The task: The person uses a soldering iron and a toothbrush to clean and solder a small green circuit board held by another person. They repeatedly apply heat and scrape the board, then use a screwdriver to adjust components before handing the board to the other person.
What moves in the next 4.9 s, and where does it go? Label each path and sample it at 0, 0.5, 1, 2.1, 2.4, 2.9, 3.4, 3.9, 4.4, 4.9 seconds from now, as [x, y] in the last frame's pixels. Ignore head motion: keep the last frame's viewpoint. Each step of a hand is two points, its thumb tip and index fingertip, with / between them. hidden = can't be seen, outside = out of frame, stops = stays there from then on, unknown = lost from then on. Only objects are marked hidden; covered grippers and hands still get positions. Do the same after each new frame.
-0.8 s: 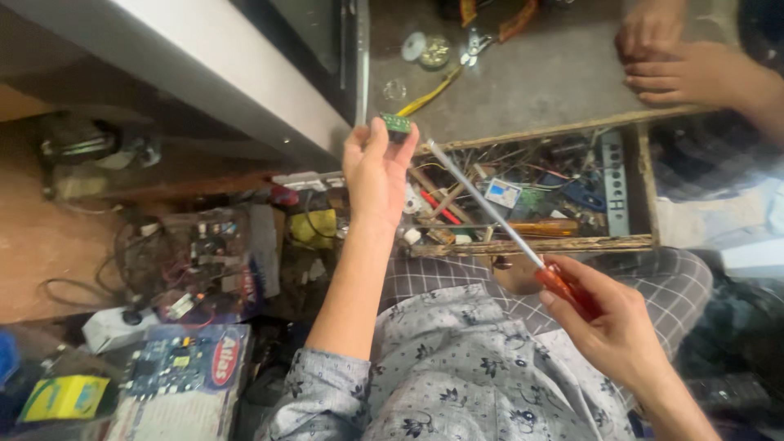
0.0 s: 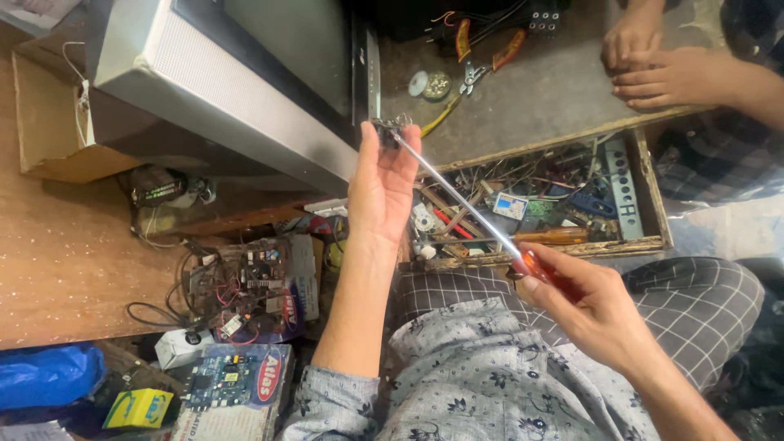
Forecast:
red-handled screwdriver: [488, 225] [488, 222] [508, 222] [614, 251] [531, 223] [527, 222] stops
small green circuit board: [392, 126] [401, 122] [398, 130] [433, 110] [461, 145] [481, 172] [489, 178] [553, 155] [744, 217] [674, 220]
black RCA socket block: [388, 136] [400, 130] [397, 139] [431, 117] [443, 142] [465, 165] [472, 175] [460, 138] [549, 130] hidden
left hand: [365, 116]/[391, 117] [390, 118]/[405, 114] [407, 131]/[418, 123] [443, 98]/[448, 71] [471, 157]/[470, 98] [475, 188]/[489, 130] [468, 195]/[489, 147] [470, 163]/[476, 109] [562, 150]/[567, 100] [620, 204]/[621, 151]
right hand: [526, 286]/[525, 247] [526, 286]/[533, 239] [552, 280]/[552, 234] [619, 272]/[610, 230] [510, 218]/[512, 157] [449, 193]/[458, 115] [469, 199]/[463, 139] [527, 161]/[542, 107] outside/[755, 122] [633, 224]/outside

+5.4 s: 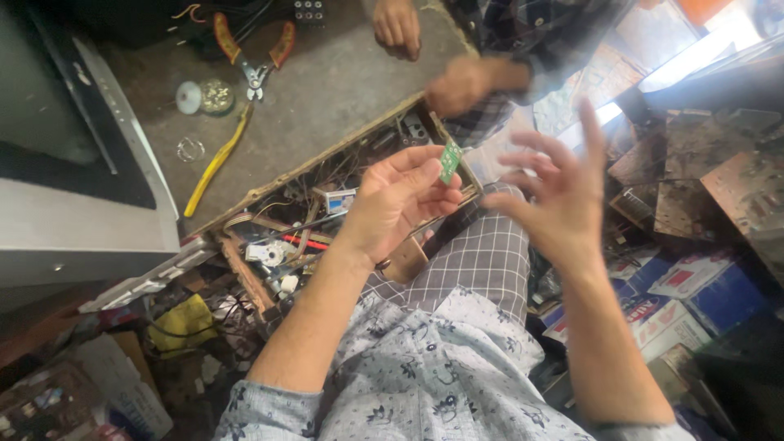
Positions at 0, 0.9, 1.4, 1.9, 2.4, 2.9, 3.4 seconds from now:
small green circuit board: [450, 162] [448, 158] [448, 174] [403, 184] [321, 217] [293, 271] [281, 250]
black six-socket RCA block: [309, 10] [309, 10] [309, 10] [309, 10] [309, 10] [299, 12] [372, 150]
left hand: [434, 160]/[452, 151] [425, 150]/[440, 155] [434, 160]/[447, 163] [384, 176]/[398, 180] [299, 215]/[316, 213] [271, 273]/[291, 262] [253, 253]/[277, 250]
right hand: [487, 197]/[587, 99] [735, 257]/outside [760, 266]/outside [759, 249]/outside [631, 115]/[681, 68] [263, 28]/outside [347, 151]/[340, 136]

